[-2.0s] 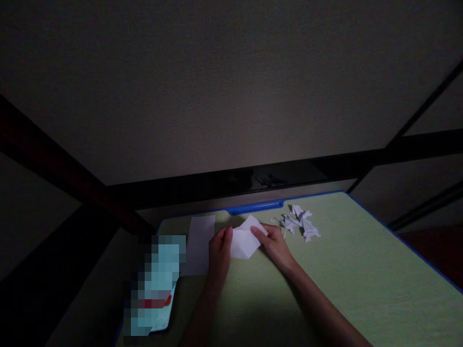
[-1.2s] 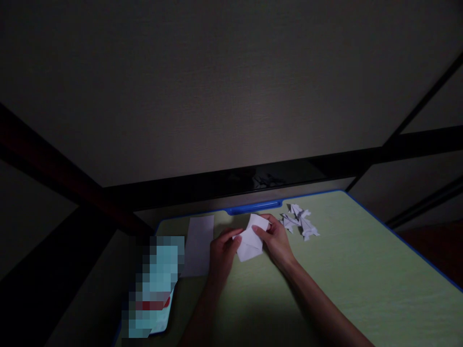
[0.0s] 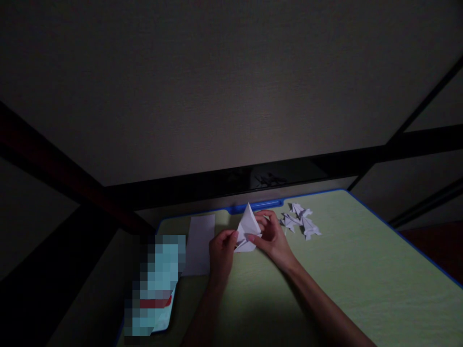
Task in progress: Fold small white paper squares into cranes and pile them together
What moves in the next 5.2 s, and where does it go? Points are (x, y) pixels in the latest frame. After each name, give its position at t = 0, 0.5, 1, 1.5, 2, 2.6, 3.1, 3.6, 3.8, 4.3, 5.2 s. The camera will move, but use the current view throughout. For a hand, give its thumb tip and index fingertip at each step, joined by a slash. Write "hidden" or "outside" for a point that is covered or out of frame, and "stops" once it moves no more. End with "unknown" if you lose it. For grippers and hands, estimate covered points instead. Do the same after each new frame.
partly folded white paper square: (247, 229) (248, 231) (250, 234) (252, 234) (250, 240) (252, 247) (259, 248) (258, 250) (259, 250) (259, 248) (251, 243)
left hand: (238, 233)/(240, 236) (239, 234)/(242, 234) (239, 230)/(242, 239) (245, 231)/(244, 233) (248, 235)/(246, 239) (251, 243)/(248, 244) (252, 243)/(253, 247) (252, 246)/(252, 251) (252, 244)/(252, 255) (247, 241)/(251, 248) (244, 239)/(242, 244)
right hand: (250, 238)/(259, 217) (248, 237)/(243, 229) (248, 233)/(241, 231) (248, 232)/(242, 227) (249, 239)/(242, 243) (257, 237)/(263, 225) (255, 238)/(260, 228) (251, 242)/(256, 230) (253, 239)/(260, 227) (256, 234)/(266, 227) (259, 236)/(257, 229)

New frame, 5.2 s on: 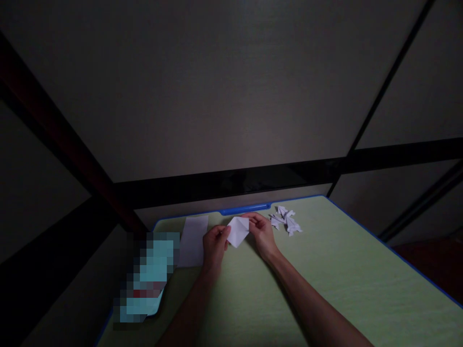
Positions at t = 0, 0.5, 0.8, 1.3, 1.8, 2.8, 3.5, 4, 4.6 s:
left hand: (232, 227)/(231, 234) (237, 232)/(239, 239) (236, 231)/(238, 237) (228, 228)/(232, 229) (227, 225)/(232, 227) (233, 229)/(233, 224) (233, 229)/(234, 225) (235, 230)/(235, 223) (241, 238)/(239, 223)
right hand: (245, 225)/(243, 218) (239, 230)/(239, 227) (238, 230)/(237, 229) (235, 233)/(226, 223) (230, 240)/(223, 222) (236, 230)/(236, 226) (232, 234)/(234, 234) (238, 224)/(239, 235) (241, 222)/(242, 226)

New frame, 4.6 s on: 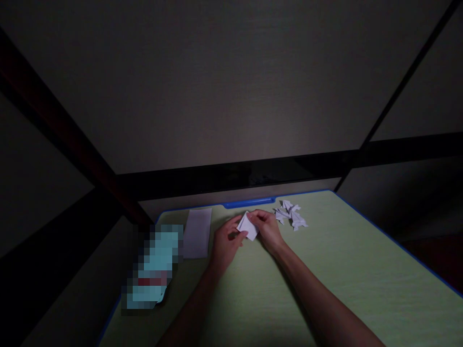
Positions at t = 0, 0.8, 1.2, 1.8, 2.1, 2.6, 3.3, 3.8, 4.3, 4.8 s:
partly folded white paper square: (247, 227) (245, 228) (246, 228) (246, 229) (242, 228) (239, 230) (240, 230) (241, 233) (236, 227) (239, 232)
left hand: (246, 231)/(244, 217) (243, 229)/(242, 221) (244, 230)/(243, 220) (242, 229)/(243, 220) (237, 227)/(238, 219) (234, 227)/(235, 220) (238, 223)/(236, 220) (239, 226)/(238, 225) (231, 223)/(233, 218) (236, 226)/(238, 225)
right hand: (246, 215)/(247, 220) (246, 215)/(247, 223) (247, 215)/(249, 223) (246, 215)/(249, 223) (243, 218)/(246, 225) (239, 222)/(247, 228) stops

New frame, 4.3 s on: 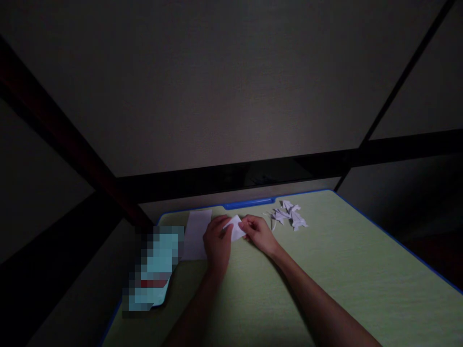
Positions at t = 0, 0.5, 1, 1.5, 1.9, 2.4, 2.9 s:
left hand: (230, 225)/(232, 220) (236, 227)/(237, 226) (238, 230)/(244, 224) (243, 231)/(248, 220) (244, 231)/(246, 220) (239, 226)/(247, 222) (232, 227)/(240, 226)
right hand: (238, 224)/(242, 231) (240, 224)/(244, 231) (242, 223)/(246, 230) (246, 217)/(249, 225) (243, 218)/(246, 227) (243, 219)/(245, 227) (244, 223)/(247, 228)

